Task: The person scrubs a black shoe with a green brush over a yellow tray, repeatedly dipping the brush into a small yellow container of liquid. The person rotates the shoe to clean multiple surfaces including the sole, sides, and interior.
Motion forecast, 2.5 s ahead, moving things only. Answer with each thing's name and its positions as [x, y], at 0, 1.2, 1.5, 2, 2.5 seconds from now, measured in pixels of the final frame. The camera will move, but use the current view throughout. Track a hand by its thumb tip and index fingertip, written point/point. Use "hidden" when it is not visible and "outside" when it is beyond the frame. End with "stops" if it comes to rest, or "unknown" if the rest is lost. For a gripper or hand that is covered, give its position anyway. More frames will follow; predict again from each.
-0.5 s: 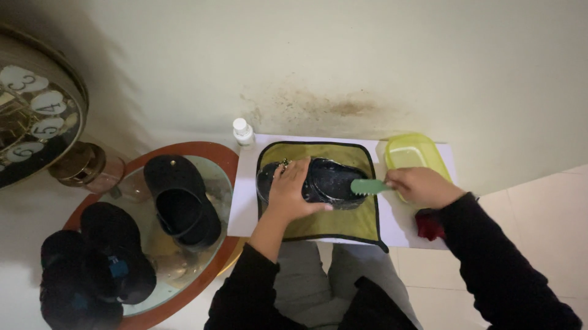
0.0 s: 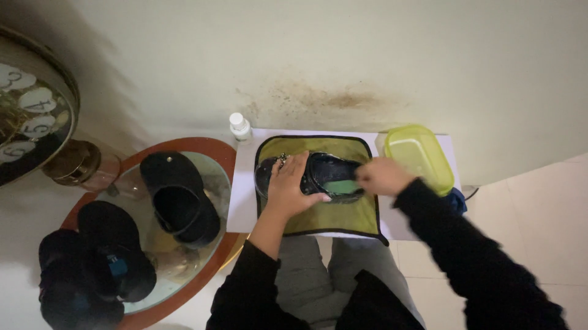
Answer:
green scrub brush: [344, 187] [333, 176] [346, 172] [338, 183] [346, 187]
right hand: [359, 183]/[367, 183] [347, 169]/[355, 169] [362, 166]/[370, 166] [352, 177]/[362, 177] [362, 182]/[372, 182]

